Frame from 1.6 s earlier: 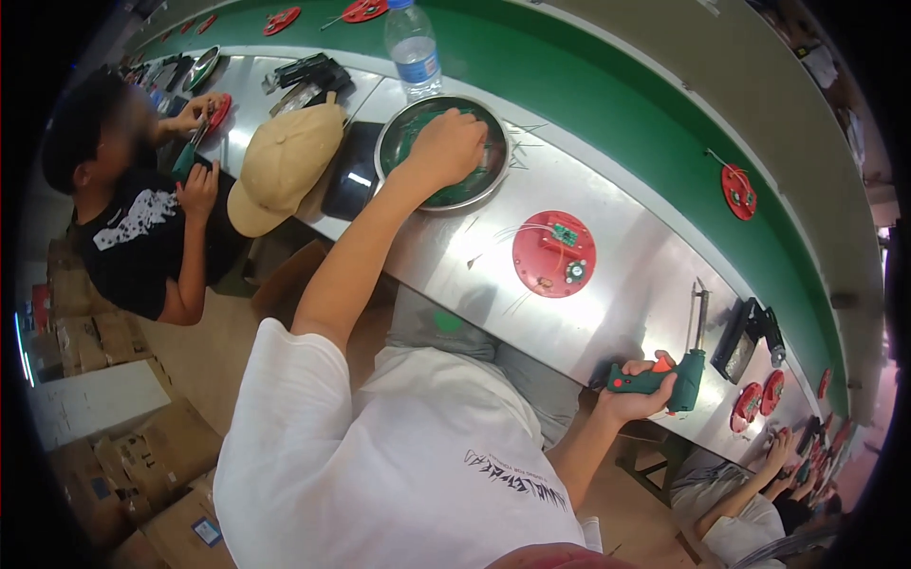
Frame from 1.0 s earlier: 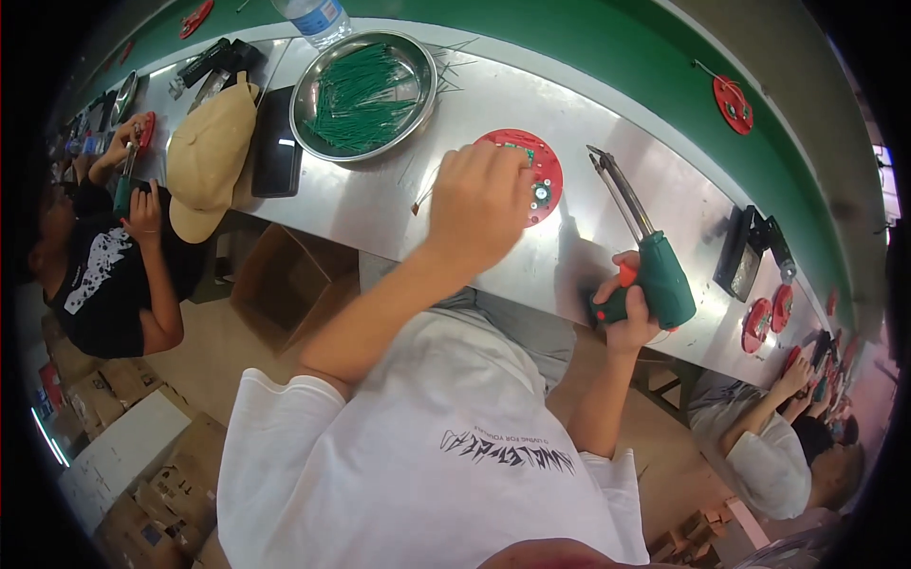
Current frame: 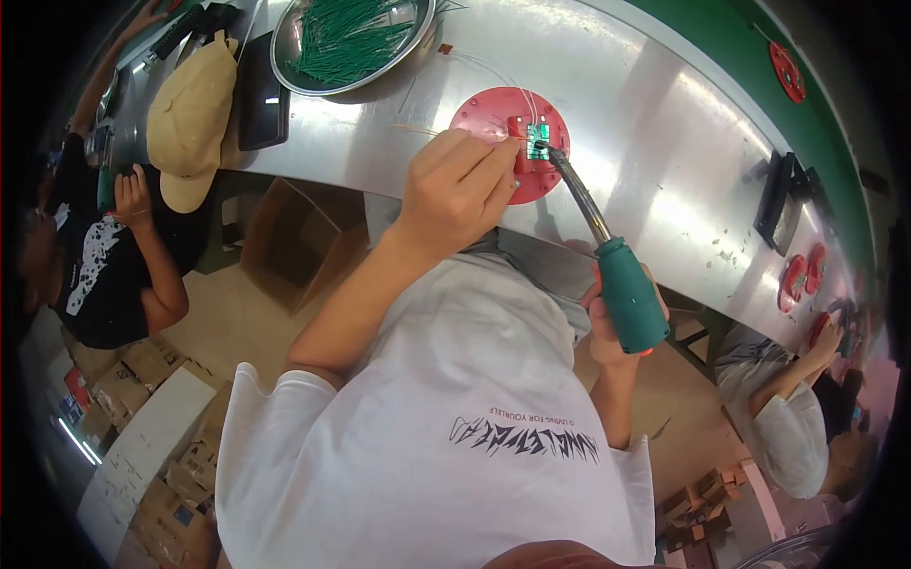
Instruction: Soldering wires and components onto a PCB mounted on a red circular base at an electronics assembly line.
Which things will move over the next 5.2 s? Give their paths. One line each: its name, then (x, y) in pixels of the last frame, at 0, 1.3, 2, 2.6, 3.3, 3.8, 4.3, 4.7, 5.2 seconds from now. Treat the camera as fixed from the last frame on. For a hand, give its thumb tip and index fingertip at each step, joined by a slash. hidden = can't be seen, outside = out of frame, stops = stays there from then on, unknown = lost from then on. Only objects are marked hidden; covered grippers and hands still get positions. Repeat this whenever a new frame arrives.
green soldering gun: (625, 284) (643, 287) (628, 289) (628, 283) (704, 270) (718, 263) stops
red circular base with circuit board: (510, 145) (510, 145) (510, 145) (510, 145) (510, 145) (550, 143) hidden hidden hidden
left hand: (502, 163)/(514, 144) (511, 164)/(520, 146) (509, 162)/(521, 146) (511, 162)/(523, 147) (508, 164)/(523, 150) (521, 165)/(557, 123) outside outside outside
right hand: (588, 299)/(609, 258) (607, 296)/(610, 255) (596, 300)/(604, 255) (596, 296)/(601, 254) (681, 280)/(669, 239) (708, 263)/(684, 227) (708, 259)/(684, 227) stops

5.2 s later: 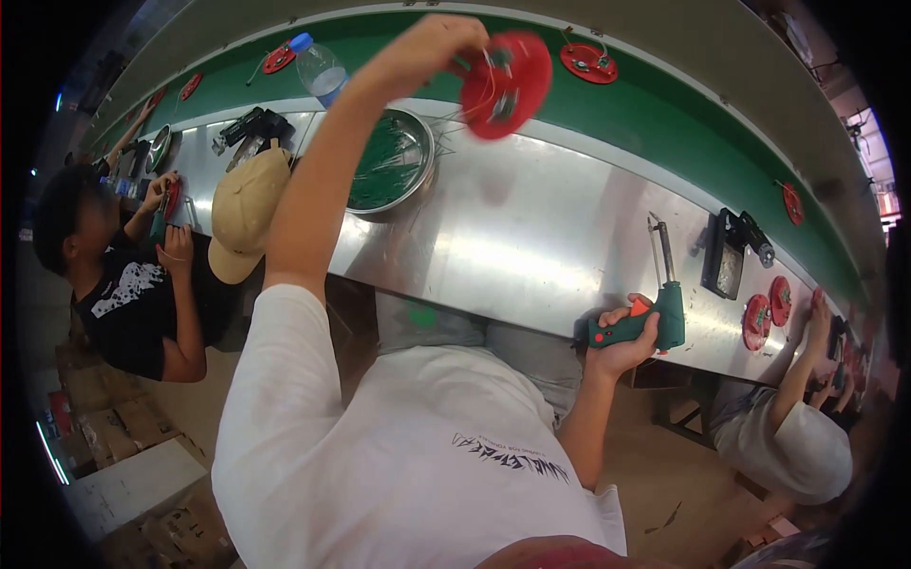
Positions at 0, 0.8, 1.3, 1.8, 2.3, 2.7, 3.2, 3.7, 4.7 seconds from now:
red circular base with circuit board: (505, 84) (529, 276) (529, 276) (529, 276) (529, 276) (529, 276) (529, 276) (529, 276) (528, 264)
left hand: (486, 50)/(487, 62) (457, 242)/(448, 223) (493, 228)/(483, 199) (505, 207)/(478, 174) (508, 152)/(500, 124) (442, 129)/(453, 114) (438, 115)/(453, 100) (443, 111)/(440, 104) (518, 253)/(544, 230)

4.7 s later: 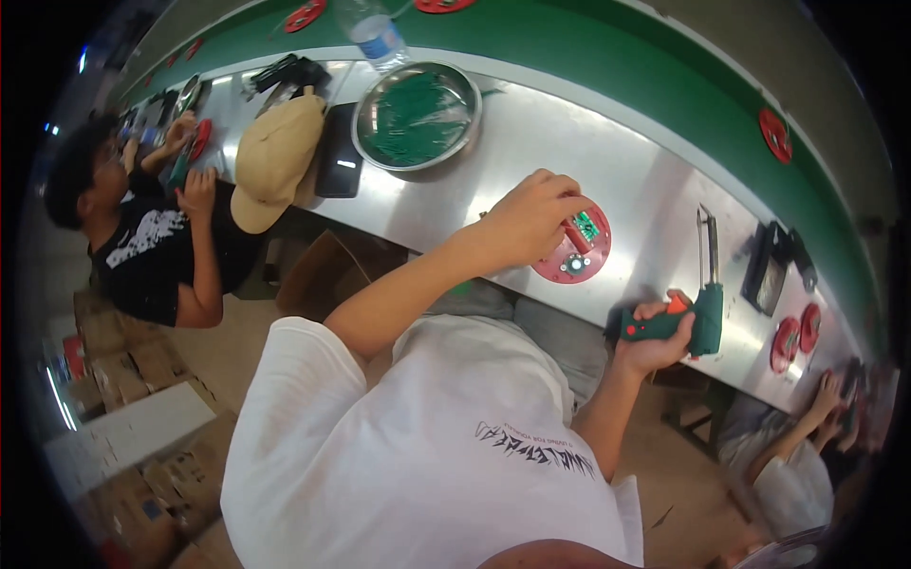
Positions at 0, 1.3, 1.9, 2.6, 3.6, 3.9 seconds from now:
green soldering gun: (706, 316) (667, 311) (648, 301) (667, 300) (661, 298) (659, 301)
red circular base with circuit board: (568, 240) (546, 201) stops
left hand: (558, 228)/(588, 207) (539, 198)/(540, 192) (546, 208)/(544, 206) (546, 208)/(547, 203) (533, 208)/(549, 187) (545, 208)/(551, 198)
right hand: (694, 315)/(673, 290) (643, 320)/(647, 284) (621, 315)/(625, 288) (638, 310)/(639, 283) (633, 313)/(643, 276) (628, 313)/(638, 282)

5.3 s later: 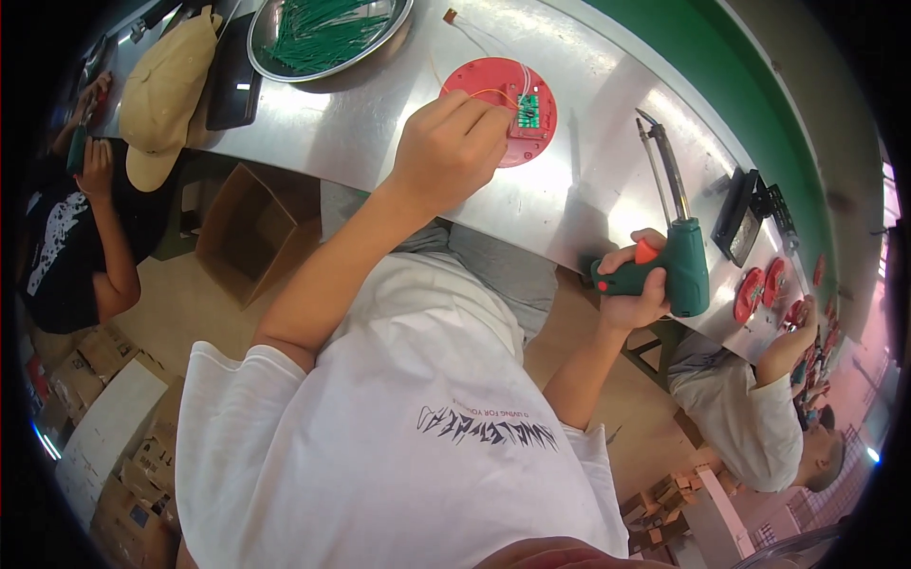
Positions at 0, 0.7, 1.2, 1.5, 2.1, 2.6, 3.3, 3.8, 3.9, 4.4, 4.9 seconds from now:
green soldering gun: (685, 263) (694, 283) (697, 276) (704, 271) (706, 270) (700, 265) (605, 267) (604, 262) (607, 262) (645, 274) (615, 271)
red circular base with circuit board: (498, 112) outside (794, 56) stops
red circular base with circuit board: hidden outside (665, 5) (554, 109) (499, 114) stops
thin green wire: hidden hidden hidden hidden hidden (378, 7) (507, 115) (512, 117) (514, 118) (513, 119) (506, 124)
left hand: (498, 129)/(506, 119) outside outside (568, 82)/(568, 70) (349, 7)/(346, 6) (382, 7)/(381, 0) (496, 115)/(495, 110) (505, 116)/(501, 109) (511, 115)/(509, 108) (506, 116)/(505, 110) (493, 120)/(494, 116)
right hand: (659, 269)/(662, 228) (686, 284)/(667, 250) (686, 277)/(668, 244) (694, 270)/(675, 240) (696, 266)/(676, 237) (683, 266)/(668, 234) (571, 280)/(579, 242) (567, 274)/(577, 235) (568, 273)/(578, 236) (608, 282)/(606, 240) (583, 281)/(588, 236)

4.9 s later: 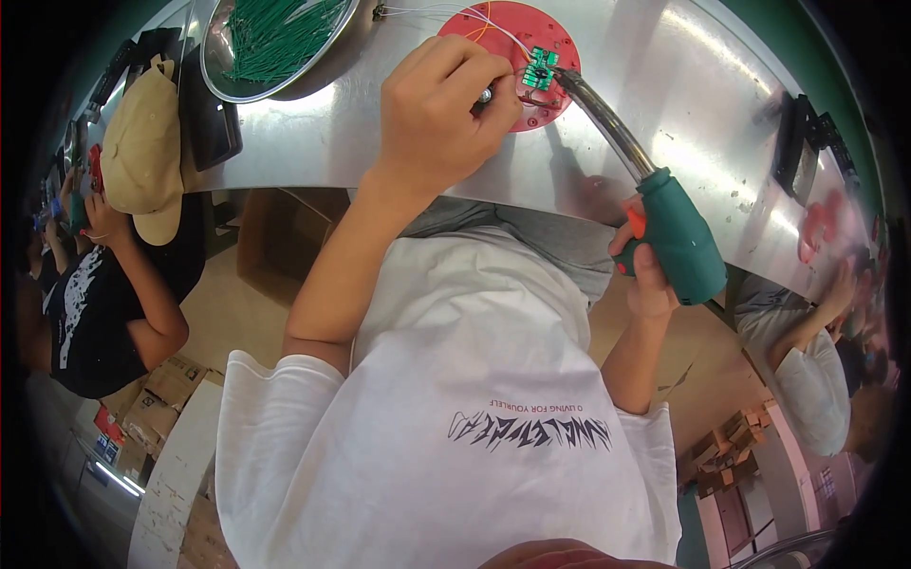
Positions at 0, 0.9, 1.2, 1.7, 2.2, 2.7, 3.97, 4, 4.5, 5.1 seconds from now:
green soldering gun: (676, 232) (691, 229) (698, 217) (762, 214) (758, 218) (767, 218) (767, 212) (765, 209) (673, 195) (679, 193)
red circular base with circuit board: (508, 67) (508, 67) (508, 67) outside hidden hidden hidden hidden hidden hidden
red circular base with circuit board: hidden hidden hidden hidden outside (573, 20) (513, 52) stops
thin green wire: hidden hidden hidden hidden hidden hidden outside outside (525, 49) (527, 52)
left hand: (502, 77)/(501, 71) (508, 78)/(505, 76) (505, 77)/(500, 75) (551, 18)/outside outside outside outside outside (509, 61)/(508, 50) (514, 62)/(513, 53)
right hand: (642, 248)/(641, 192) (650, 246)/(650, 191) (663, 233)/(662, 182) (752, 222)/(731, 190) (749, 216)/(732, 189) (760, 215)/(738, 182) (756, 212)/(729, 177) (751, 212)/(725, 175) (639, 212)/(642, 171) (640, 206)/(644, 174)

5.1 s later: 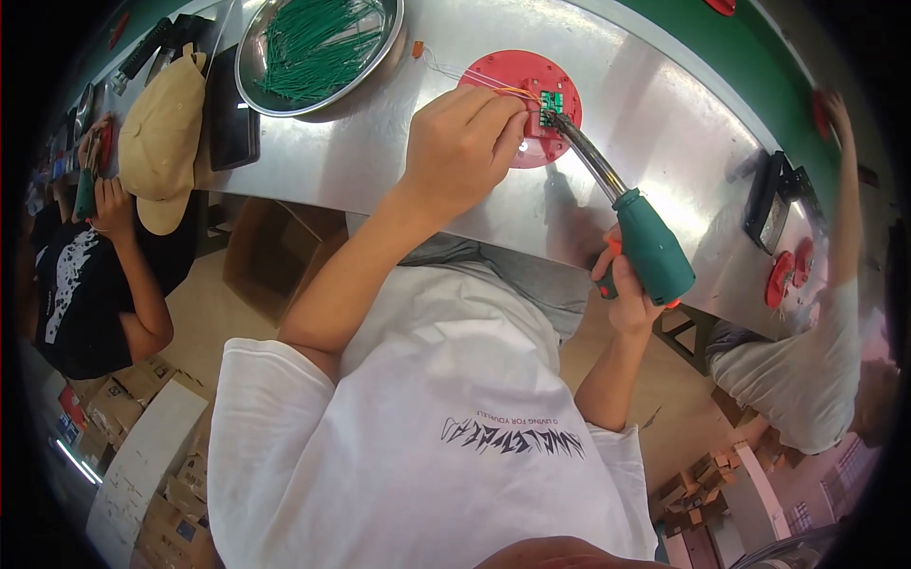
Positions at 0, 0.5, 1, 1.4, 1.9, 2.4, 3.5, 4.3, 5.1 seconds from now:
green soldering gun: (651, 243) (663, 234) (691, 249) (685, 252) (659, 257) (656, 247) (730, 269) (728, 279) (741, 274)
red circular base with circuit board: (520, 110) (520, 110) (520, 110) (520, 110) (520, 110) (520, 110) (551, 111) outside outside
red circular base with circuit board: hidden hidden hidden hidden hidden hidden hidden outside (496, 139)
left hand: (519, 118)/(519, 110) (520, 116)/(519, 111) (518, 115)/(517, 112) (490, 102)/(500, 85) (522, 125)/(528, 117) (517, 122)/(521, 117) (536, 120)/(528, 61) outside (415, 39)/(402, 15)
right hand: (615, 254)/(621, 226) (633, 253)/(630, 213) (662, 258)/(665, 216) (657, 263)/(659, 220) (623, 267)/(627, 228) (621, 264)/(628, 220) (710, 275)/(700, 235) (720, 278)/(706, 244) (733, 270)/(716, 236)

